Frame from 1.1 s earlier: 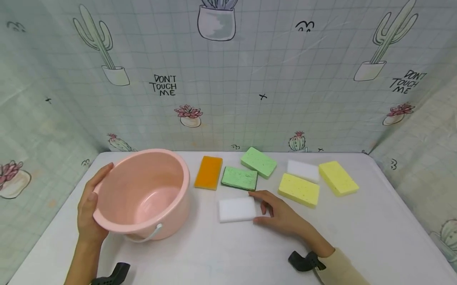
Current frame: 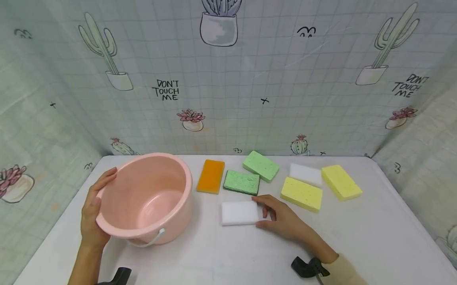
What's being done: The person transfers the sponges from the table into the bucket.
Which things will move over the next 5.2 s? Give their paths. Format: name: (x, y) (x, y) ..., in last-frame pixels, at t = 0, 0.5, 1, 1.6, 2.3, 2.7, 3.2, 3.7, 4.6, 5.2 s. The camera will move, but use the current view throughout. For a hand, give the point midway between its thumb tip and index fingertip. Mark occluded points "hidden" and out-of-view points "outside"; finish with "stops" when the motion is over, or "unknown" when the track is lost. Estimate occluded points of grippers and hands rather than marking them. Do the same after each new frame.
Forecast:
white rectangular sponge: (240, 213) (240, 208) (240, 198) (213, 181) (160, 181) (147, 181) (138, 191) (133, 195) (156, 213) (156, 213)
right hand: (253, 212) (254, 209) (254, 202) (230, 185) (181, 180) (167, 178) (157, 190) (150, 195) (153, 184) (172, 172)

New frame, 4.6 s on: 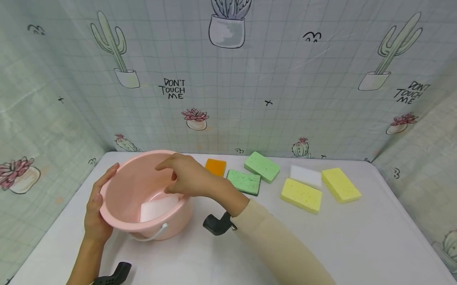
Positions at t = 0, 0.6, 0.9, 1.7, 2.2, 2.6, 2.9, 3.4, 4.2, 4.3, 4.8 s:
orange sponge: (215, 169) (215, 169) (215, 169) (215, 169) (215, 169) (215, 169) (215, 169) (213, 174) (210, 184) (211, 185) (214, 190)
right hand: (158, 180) (177, 170) (187, 166) (213, 180) (220, 175) (223, 170) (223, 169) (221, 170) (222, 175) (222, 176) (221, 184)

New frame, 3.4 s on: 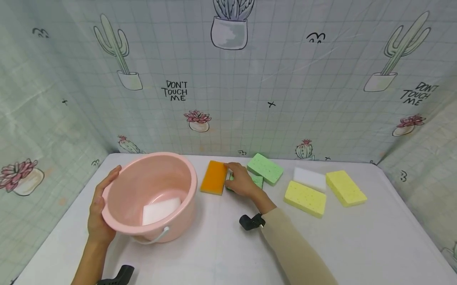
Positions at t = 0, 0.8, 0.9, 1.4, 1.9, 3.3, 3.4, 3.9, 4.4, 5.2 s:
orange sponge: (214, 177) (211, 187) (212, 188) (214, 194) (215, 195) (218, 187) (220, 182) (223, 178) (221, 178) (219, 170)
right hand: (223, 172) (224, 177) (224, 178) (223, 186) (224, 190) (230, 186) (231, 183) (237, 175) (240, 172) (241, 164)

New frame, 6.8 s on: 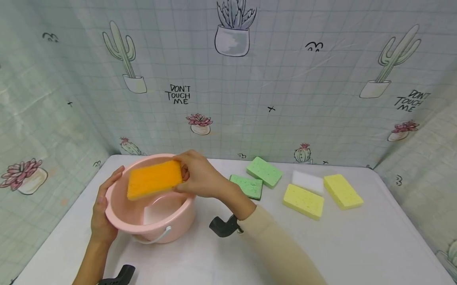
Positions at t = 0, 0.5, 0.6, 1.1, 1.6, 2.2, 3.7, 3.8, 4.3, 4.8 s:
orange sponge: (155, 180) (148, 185) (148, 185) (150, 191) (148, 197) (166, 203) (163, 212) stops
right hand: (171, 175) (161, 180) (161, 181) (162, 184) (159, 191) (162, 193) (206, 175) (214, 176) (242, 175) (260, 175)

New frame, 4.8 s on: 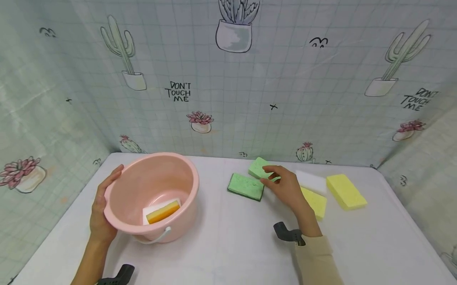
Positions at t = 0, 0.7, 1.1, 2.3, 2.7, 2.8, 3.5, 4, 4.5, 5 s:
green sponge with dark scouring pad: (246, 187) (246, 186) (245, 186) (231, 170) (216, 163) (210, 162) (169, 163) (153, 181) (148, 185) (144, 190)
right hand: (261, 175) (253, 190) (252, 191) (241, 177) (229, 170) (223, 168) (185, 167) (166, 179) (161, 182) (157, 187)

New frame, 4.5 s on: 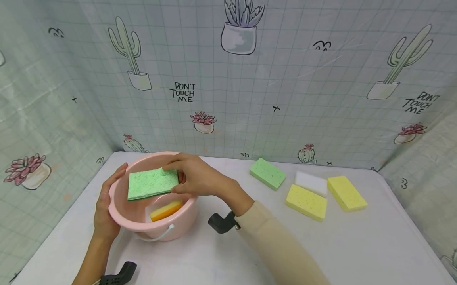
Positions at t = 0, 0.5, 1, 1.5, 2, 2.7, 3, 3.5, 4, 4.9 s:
green sponge with dark scouring pad: (153, 184) (148, 189) (148, 190) (166, 200) stops
right hand: (165, 181) (161, 185) (159, 186) (162, 184) (177, 175) (221, 174) (244, 171) (266, 172) (272, 176) (276, 178)

